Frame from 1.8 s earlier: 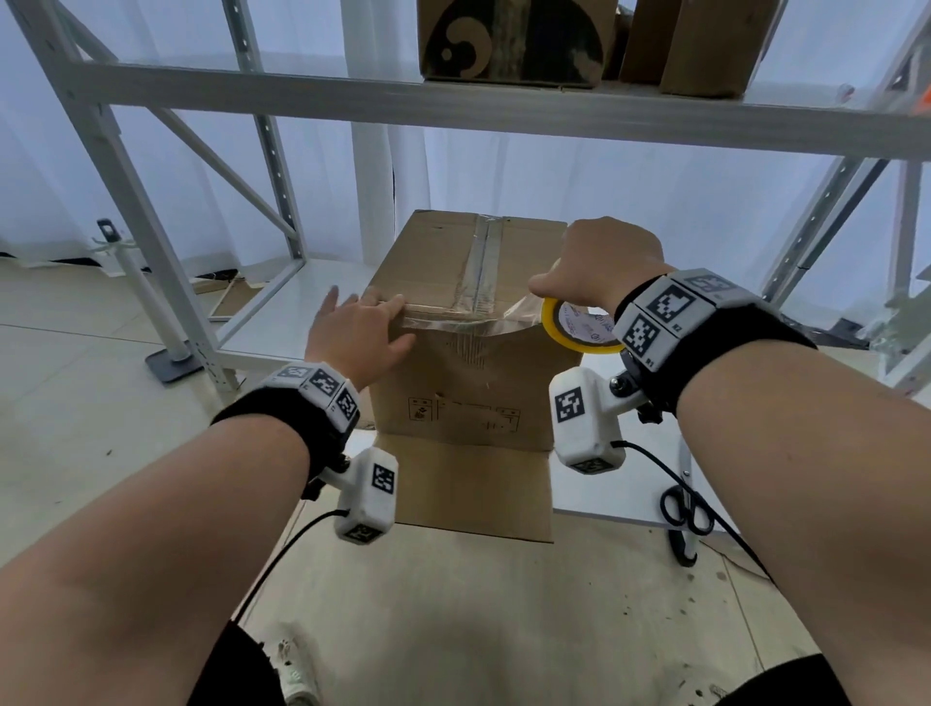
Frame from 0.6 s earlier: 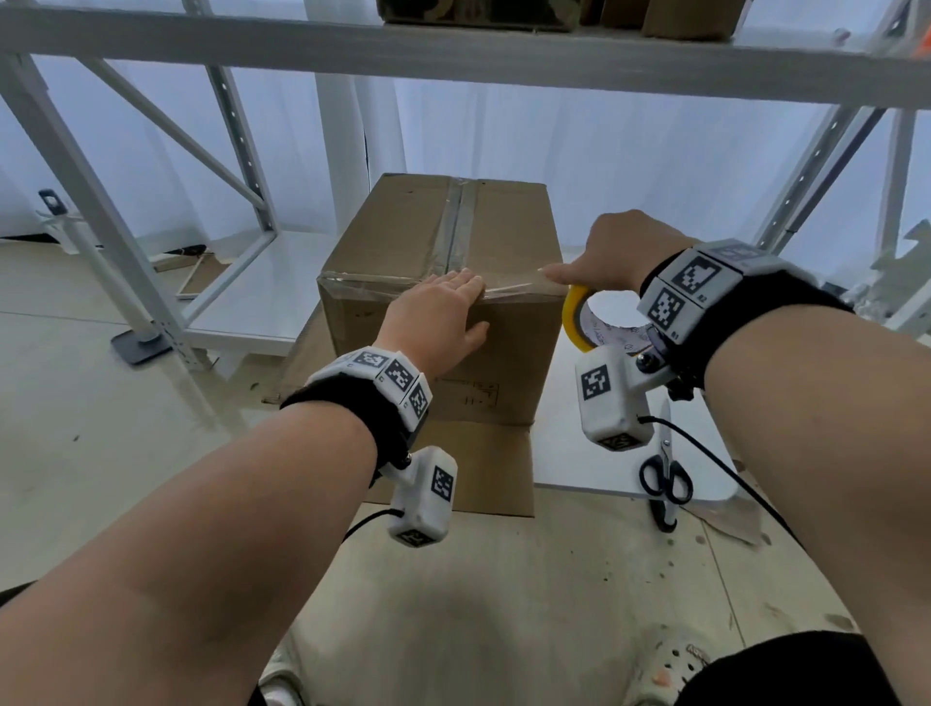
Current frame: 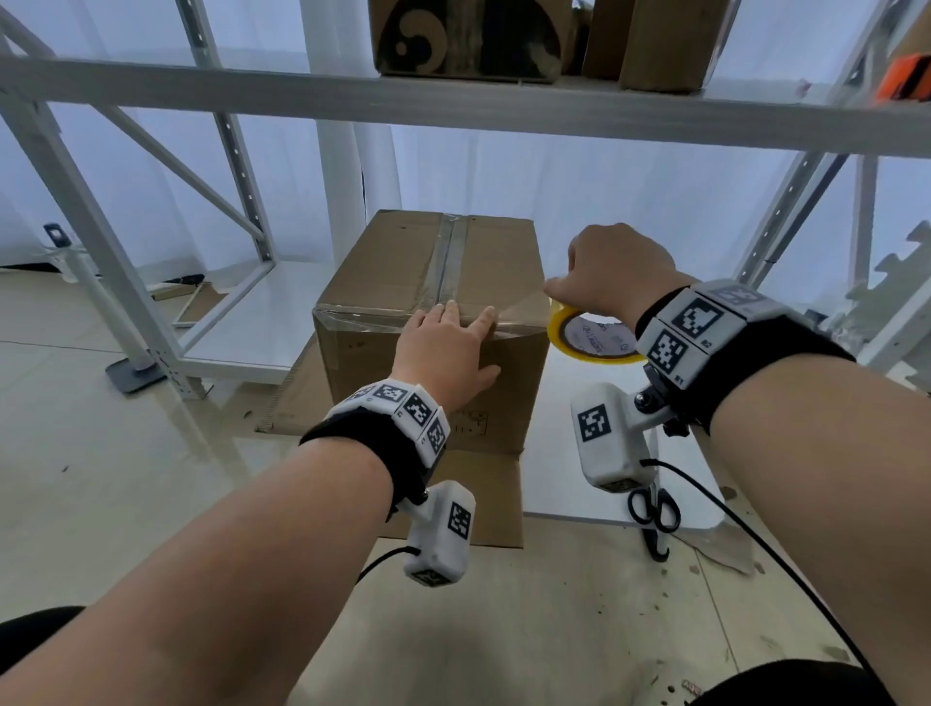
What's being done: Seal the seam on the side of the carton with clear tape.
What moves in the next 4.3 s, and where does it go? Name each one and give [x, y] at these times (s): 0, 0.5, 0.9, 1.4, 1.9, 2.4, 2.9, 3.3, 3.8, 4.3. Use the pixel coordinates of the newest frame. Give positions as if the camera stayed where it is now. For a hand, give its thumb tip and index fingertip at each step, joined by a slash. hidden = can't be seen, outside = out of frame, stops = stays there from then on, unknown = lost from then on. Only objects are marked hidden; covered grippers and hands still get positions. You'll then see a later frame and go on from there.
yellowish roll of clear tape: [596, 333] [603, 346] [599, 354] [614, 360] [613, 367] [585, 371] [584, 371] [587, 356] [574, 383] [561, 404]
left hand: [501, 361]/[494, 296] [490, 348]/[482, 297] [498, 347]/[488, 296] [498, 353]/[489, 301] [532, 368]/[544, 303] [481, 353]/[478, 300] [495, 361]/[494, 301] [494, 365]/[491, 296] [509, 370]/[517, 307] [483, 358]/[484, 302]
right hand: [553, 278]/[576, 280] [571, 286]/[600, 297] [559, 294]/[586, 306] [565, 312]/[599, 320] [563, 317]/[595, 319] [541, 316]/[577, 334] [535, 310]/[583, 322] [540, 303]/[579, 317] [534, 325]/[568, 353] [527, 329]/[564, 381]

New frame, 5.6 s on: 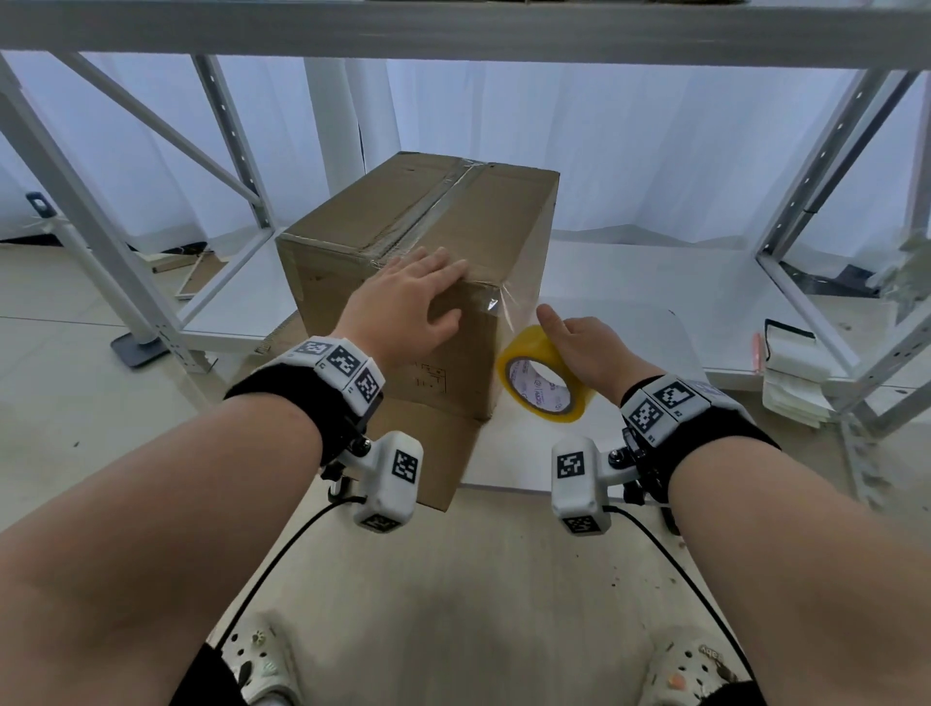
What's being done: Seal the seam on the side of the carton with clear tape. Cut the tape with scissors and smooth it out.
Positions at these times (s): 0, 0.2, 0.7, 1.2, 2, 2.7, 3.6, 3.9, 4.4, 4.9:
yellowish roll of clear tape: [543, 376] [536, 382] [551, 385] [555, 381] [547, 366] [513, 401] [525, 398] [540, 396] stops
black-handled scissors: hidden hidden [675, 463] [666, 455] [654, 296] [585, 329] [604, 348] [621, 338] [600, 332] [585, 333]
left hand: [462, 306]/[468, 251] [467, 321]/[465, 254] [555, 369]/[523, 336] [558, 342]/[512, 337] [486, 317]/[495, 272] [483, 350]/[480, 293] [489, 331]/[491, 266] stops
right hand: [540, 305]/[554, 360] [540, 305]/[549, 361] [674, 457]/[692, 415] [673, 472]/[682, 453] [585, 339]/[610, 320] [539, 358]/[550, 357] [554, 390]/[575, 367] [565, 374]/[586, 359] [555, 362]/[564, 349] [549, 374]/[558, 351]

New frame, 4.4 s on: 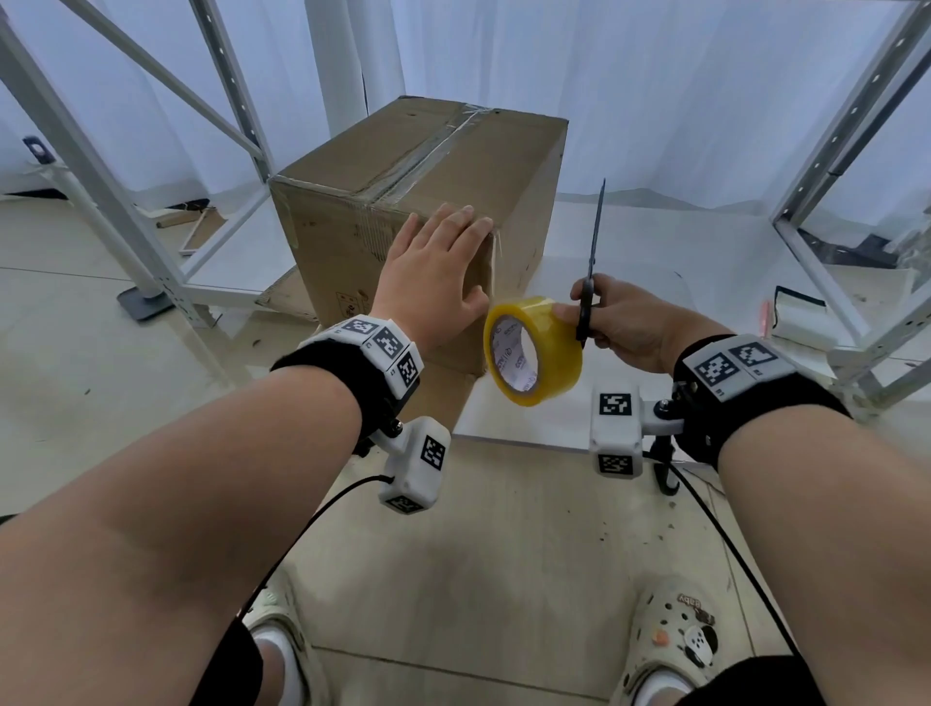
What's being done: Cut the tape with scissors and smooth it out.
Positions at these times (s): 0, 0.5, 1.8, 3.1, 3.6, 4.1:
yellowish roll of clear tape: [531, 351] [528, 352] [516, 360] [513, 366] stops
black-handled scissors: [591, 274] [575, 277] [622, 305] [586, 304] [578, 299] [586, 305]
left hand: [483, 284]/[486, 215] [485, 281]/[486, 212] [496, 301]/[498, 306] [498, 310]/[500, 310] stops
right hand: [549, 312]/[560, 300] [543, 325]/[554, 303] [622, 338]/[613, 305] [585, 329]/[565, 310] [579, 324]/[564, 304] [586, 330]/[571, 306]

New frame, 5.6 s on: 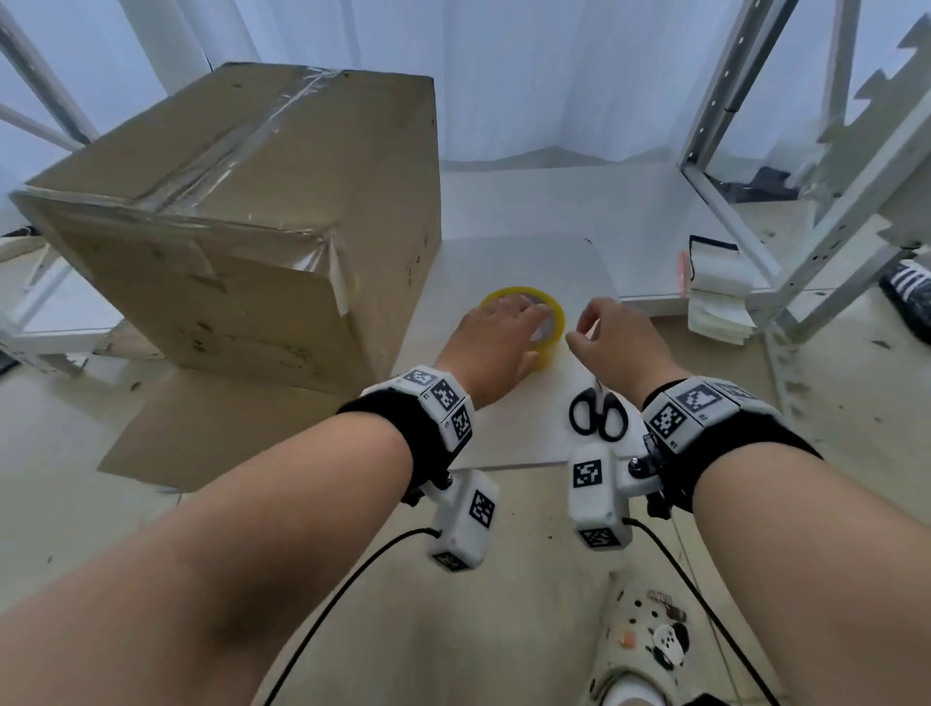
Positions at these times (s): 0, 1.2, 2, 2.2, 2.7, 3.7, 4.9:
brown cardboard carton: [255, 233] [237, 233] [236, 234] [236, 235] [237, 232] [256, 233] [254, 239]
yellowish roll of clear tape: [525, 322] [457, 334] stops
left hand: [535, 353]/[546, 305] [293, 257]/[300, 178] [292, 252]/[295, 177] [293, 253]/[297, 178] [299, 252]/[304, 179] [159, 256]/[146, 199] [75, 260]/[82, 256]
right hand: [569, 331]/[577, 330] [392, 292]/[401, 297] [369, 313]/[368, 309] [361, 309]/[363, 311] [331, 323]/[381, 296] [322, 293]/[309, 242] [139, 291]/[108, 227]

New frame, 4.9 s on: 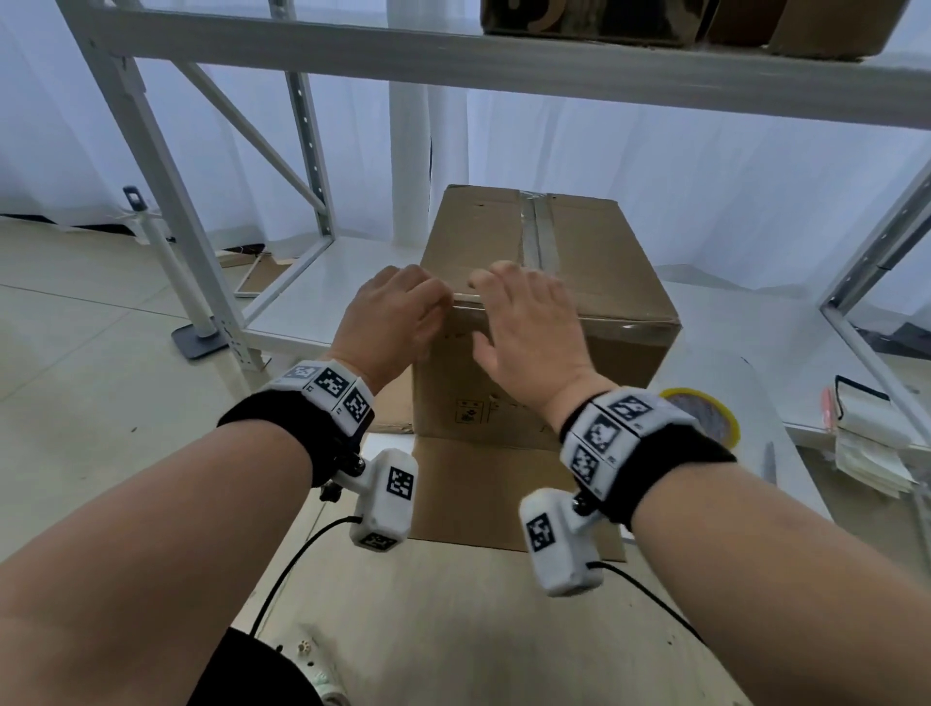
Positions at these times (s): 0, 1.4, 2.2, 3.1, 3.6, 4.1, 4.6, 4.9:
left hand: [443, 308]/[442, 305] [435, 327]/[436, 281] [523, 299]/[519, 290] [518, 334]/[518, 291] [556, 330]/[560, 291] [553, 318]/[553, 291] [540, 312]/[543, 292] [549, 358]/[544, 327]
right hand: [477, 337]/[475, 292] [453, 313]/[466, 273] [537, 312]/[534, 293] [561, 348]/[565, 313] [639, 342]/[624, 303] [629, 338]/[630, 338] [635, 335]/[627, 337] [640, 332]/[633, 336]

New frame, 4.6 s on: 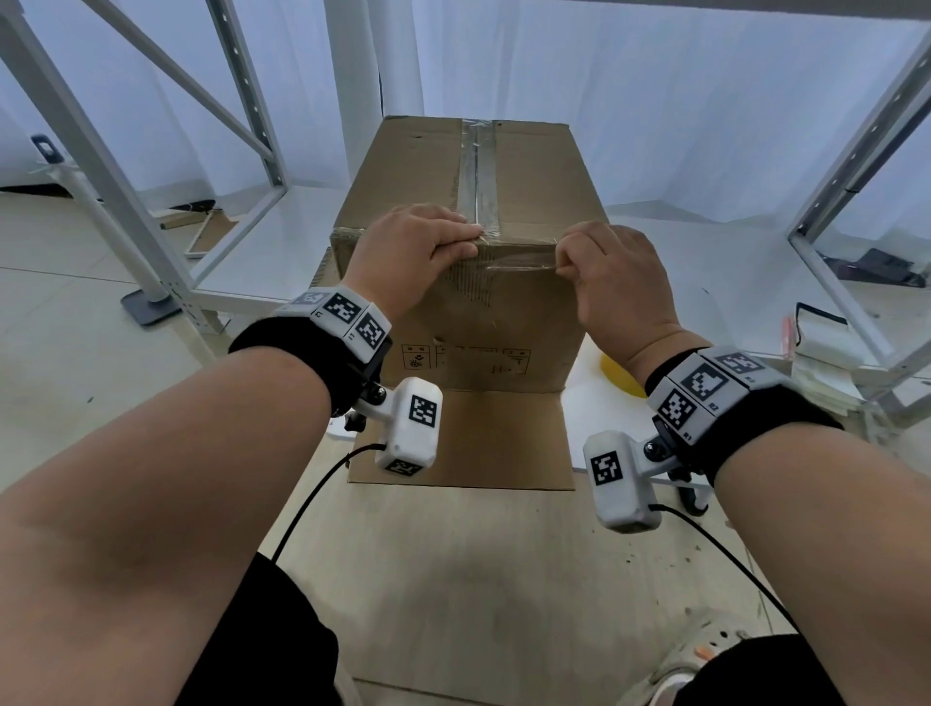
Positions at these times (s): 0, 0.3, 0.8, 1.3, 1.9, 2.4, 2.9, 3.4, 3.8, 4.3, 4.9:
left hand: [473, 241]/[479, 221] [487, 291]/[480, 258] [494, 278]/[488, 254] [495, 265]/[486, 260] [448, 244]/[458, 222] [467, 249]/[457, 230] [493, 276]/[463, 227] [507, 277]/[481, 220] [526, 261]/[509, 206] [567, 240]/[560, 210] [588, 246]/[586, 212]
right hand: [573, 260]/[565, 263] [579, 257]/[572, 262] [569, 250]/[571, 252] [521, 280]/[520, 258] [510, 270]/[515, 266] [514, 283]/[515, 275] [515, 244]/[521, 230] [548, 246]/[546, 228] [579, 231]/[568, 224] [641, 210]/[615, 217] [599, 270]/[629, 238]

